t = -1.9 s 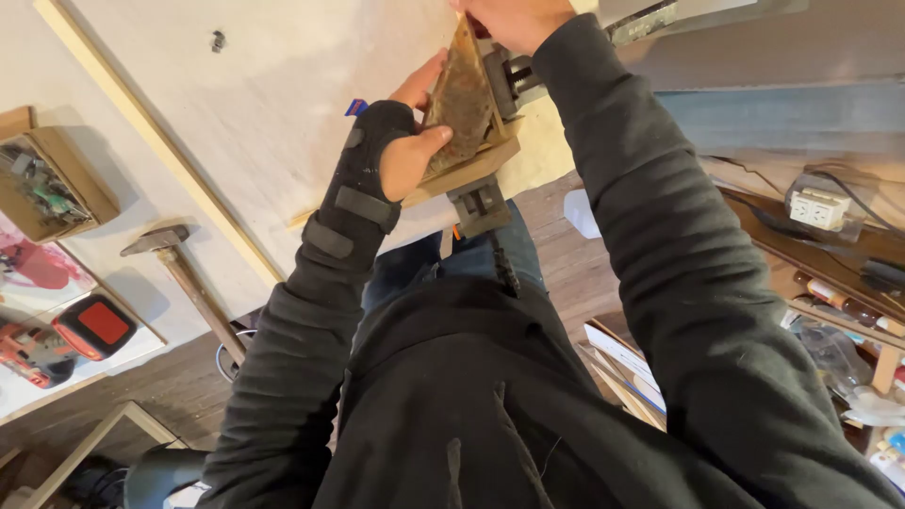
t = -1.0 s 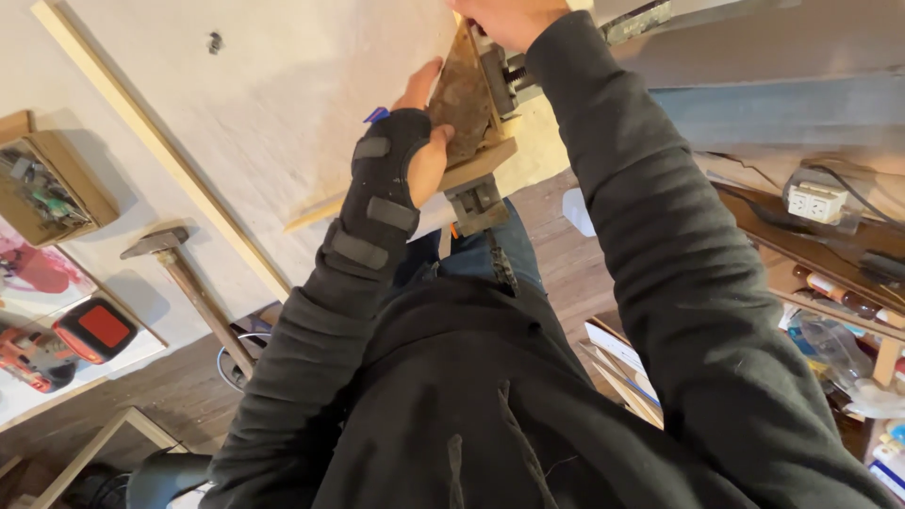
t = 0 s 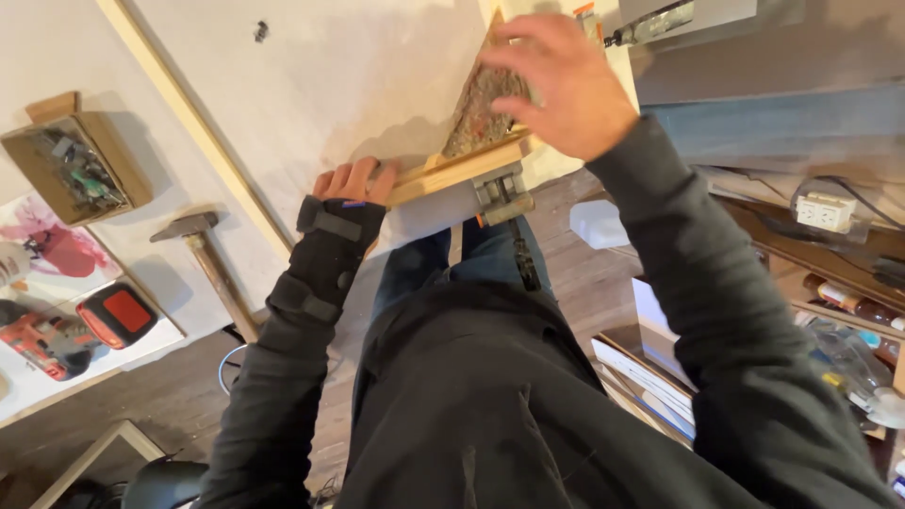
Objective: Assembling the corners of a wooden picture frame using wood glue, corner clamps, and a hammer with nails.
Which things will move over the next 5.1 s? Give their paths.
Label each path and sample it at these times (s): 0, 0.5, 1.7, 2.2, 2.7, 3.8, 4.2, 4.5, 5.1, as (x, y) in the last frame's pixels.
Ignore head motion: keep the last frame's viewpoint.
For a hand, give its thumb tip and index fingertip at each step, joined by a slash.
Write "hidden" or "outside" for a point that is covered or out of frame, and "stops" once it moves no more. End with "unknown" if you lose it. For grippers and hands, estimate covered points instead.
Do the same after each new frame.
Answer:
metal corner clamp with triangular plate: (485, 110) (485, 110) (494, 81) (489, 86) (502, 73) (528, 88) (531, 95) (530, 117) (531, 98)
short thick mitered wood piece: (450, 173) (515, 152) stops
short thin wooden strip: (413, 173) (467, 136) stops
long thin wooden strip: (496, 17) (496, 17) (496, 17) (483, 2) outside (546, 55) (551, 63) outside outside
left hand: (378, 193)/(393, 163) (443, 184)/(404, 95) (507, 129)/(461, 66) (506, 121)/(462, 67) (513, 114)/(474, 50) (533, 15)/(536, 5) (520, 45)/(531, 18) (457, 80)/(469, 49) (514, 92)/(531, 33)
right hand: (500, 125)/(485, 74) (532, 254)/(547, 231) (512, 254)/(521, 250) (490, 248)/(501, 245) (494, 240)/(489, 244) (676, 49)/(668, 14) (672, 55)/(678, 20) (674, 49)/(689, 32) (683, 47)/(686, 11)

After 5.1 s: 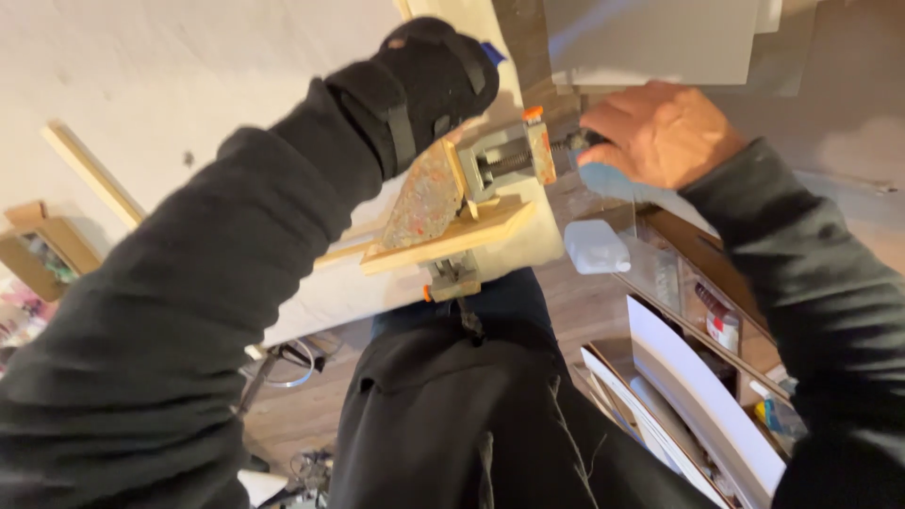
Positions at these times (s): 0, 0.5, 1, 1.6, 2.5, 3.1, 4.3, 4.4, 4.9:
metal corner clamp with triangular plate: (428, 198) (416, 203) (412, 196) (442, 159) (421, 168) (405, 181) (407, 179) stops
short thick mitered wood piece: (447, 240) (447, 240) (447, 240) (447, 240) (447, 240) (375, 250) (378, 230) (378, 231) (385, 227)
short thin wooden strip: (346, 253) (346, 253) (346, 253) (349, 235) (329, 252) (335, 257) (352, 249) (353, 246) (361, 242)
long thin wooden strip: (403, 11) (394, 30) (386, 23) (410, 55) stops
left hand: (421, 182)/(442, 121) (426, 192)/(449, 115) (440, 176)/(459, 98) (318, 248)/(329, 231) (318, 257)/(317, 243) (317, 256)/(319, 245) (314, 254)/(317, 222) (315, 261)/(320, 222) (321, 253)/(322, 218)
right hand: (586, 161)/(593, 121) (581, 113)/(585, 110) (564, 128)/(567, 110) (479, 301)/(469, 294) (438, 298)/(475, 278) (403, 261)/(424, 231) (455, 316)/(475, 317) stops

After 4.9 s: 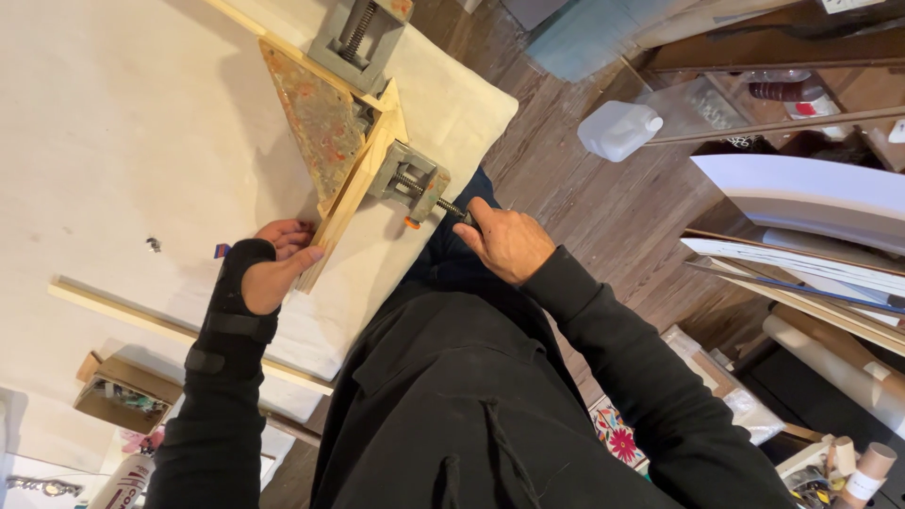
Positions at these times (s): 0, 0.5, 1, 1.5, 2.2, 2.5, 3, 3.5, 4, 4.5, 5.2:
metal corner clamp with triangular plate: (324, 123) (329, 119) (333, 125) (338, 117) (334, 125) (334, 125) (334, 125) (334, 125) (334, 125) (334, 125) (452, 92)
short thick mitered wood piece: (352, 195) (354, 191) (356, 194) (362, 185) (368, 190) (367, 203) (368, 202) (370, 203) (366, 201) (366, 201) (399, 172)
short thin wooden strip: (330, 212) (330, 210) (333, 213) (339, 206) (343, 210) (348, 215) (346, 217) (345, 219) (335, 220) (335, 220) (365, 176)
long thin wooden strip: (254, 27) (254, 27) (254, 27) (254, 27) (254, 27) (254, 27) (254, 27) (254, 27) (254, 27) (254, 27) outside
left hand: (317, 251)/(307, 225) (293, 271)/(296, 260) (297, 268)/(300, 262) (303, 263)/(305, 255) (310, 267)/(315, 259) (317, 269)/(320, 260) (318, 274)/(319, 266) (319, 276)/(323, 268) (296, 279)/(301, 265) (369, 297)/(370, 285) (520, 238)/(514, 244)
right hand: (457, 229)/(482, 223) (458, 229)/(483, 224) (462, 236)/(486, 221) (466, 219)/(484, 241) (460, 158)/(493, 145) (396, 125)/(432, 90) (417, 128)/(412, 83) (412, 126)/(410, 87) (476, 59)/(485, 88) outside (599, 40)/(624, 10)

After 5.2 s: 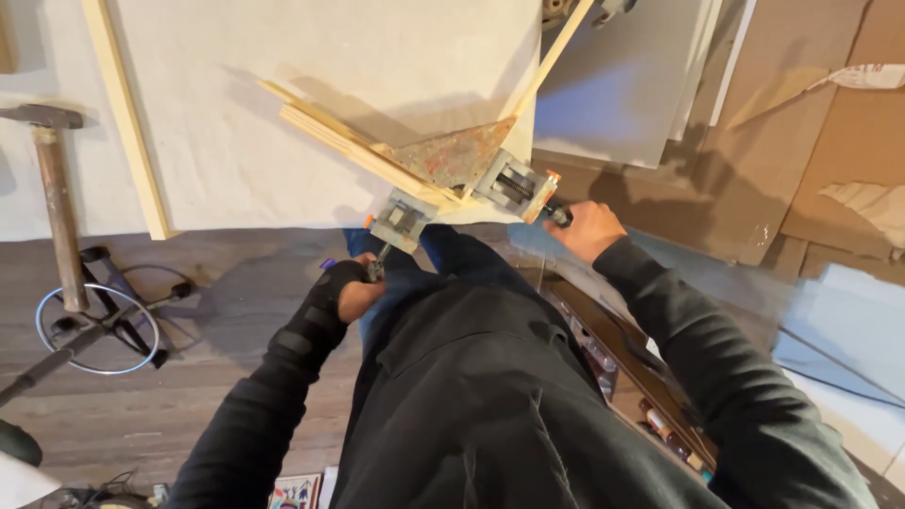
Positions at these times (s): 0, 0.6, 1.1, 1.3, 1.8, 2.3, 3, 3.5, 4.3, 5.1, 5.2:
metal corner clamp with triangular plate: (460, 158) (420, 125) (406, 116) (402, 120) (390, 115) (391, 110) (393, 111) (377, 92) stops
short thick mitered wood piece: (365, 157) (344, 154) (332, 157) (323, 167) (318, 169) (320, 164) (335, 163) (305, 140) stops
short thin wooden strip: (344, 131) (312, 134) (296, 137) (288, 144) (284, 149) (286, 147) (299, 149) (271, 127) stops
long thin wooden strip: (554, 54) (475, 21) (450, 11) (447, 18) (424, 17) (421, 12) outside outside stops
small bunch of nails: outside outside outside outside outside outside outside outside outside (149, 252) (128, 254)
left hand: (389, 286)/(379, 286) (395, 267)/(372, 255) (395, 265)/(382, 256) (391, 264)/(379, 254) (393, 263)/(383, 258) (393, 264)/(381, 252) (394, 274)/(374, 251) (274, 245)/(271, 248) outside (156, 258)/(144, 255) (132, 264)/(124, 260)
right hand: (544, 228)/(566, 229) (544, 163)/(558, 148) (546, 140)/(557, 125) (548, 138)/(548, 118) (539, 121)/(543, 107) (536, 111)/(543, 100) (534, 123)/(539, 86) (452, 171)/(457, 177) (297, 286)/(307, 291) (249, 242)/(254, 244) (236, 244)/(243, 249)

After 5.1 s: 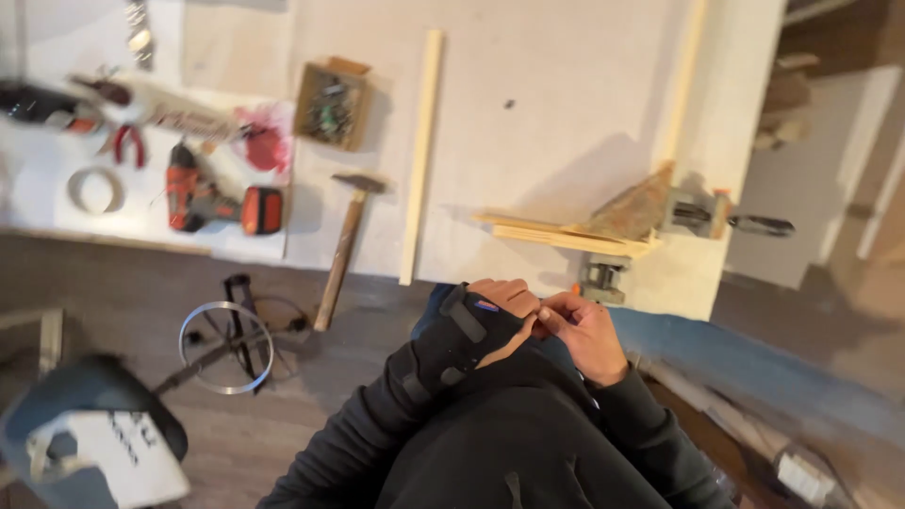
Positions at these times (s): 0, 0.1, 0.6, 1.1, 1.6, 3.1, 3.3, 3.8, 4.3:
left hand: (535, 315)/(530, 311) (520, 317)/(516, 312) (292, 287)/(285, 287) (161, 285)/(142, 293) (19, 186)/(12, 144) outside outside outside outside
right hand: (544, 307)/(538, 309) (534, 308)/(527, 311) (388, 329)/(391, 340) (251, 335)/(256, 349) (183, 264)/(189, 266) (82, 218)/(94, 219) stops

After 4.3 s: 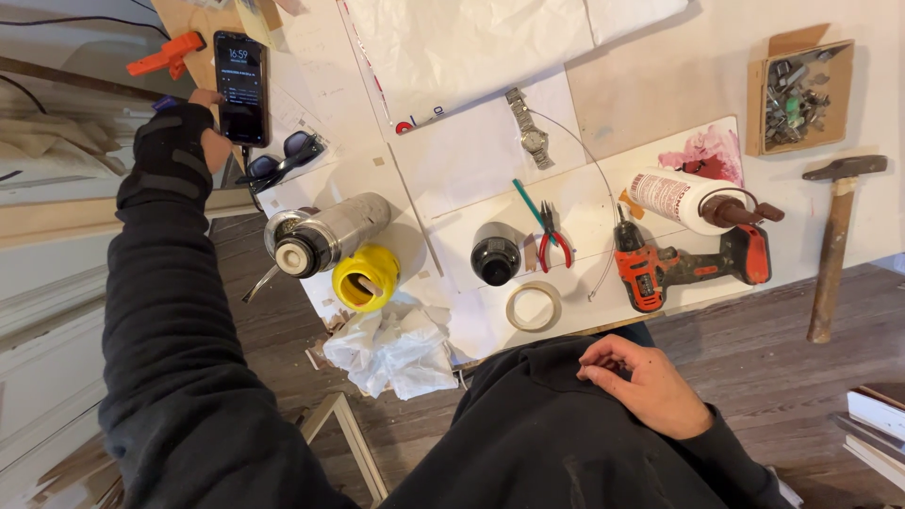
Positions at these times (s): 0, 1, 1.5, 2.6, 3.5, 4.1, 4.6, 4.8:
wooden-handled hammer: (834, 245) (834, 245) (834, 245) (834, 245) (834, 245) (750, 227) outside outside
small bunch of nails: hidden hidden (760, 477) outside outside hidden hidden hidden
left hand: (239, 90)/(244, 67) (61, 170)/(68, 152) (760, 507)/(775, 503) outside outside (766, 305)/(750, 303) outside outside
right hand: (589, 372)/(586, 366) (594, 373)/(590, 364) (778, 443)/(755, 436) outside outside outside outside outside

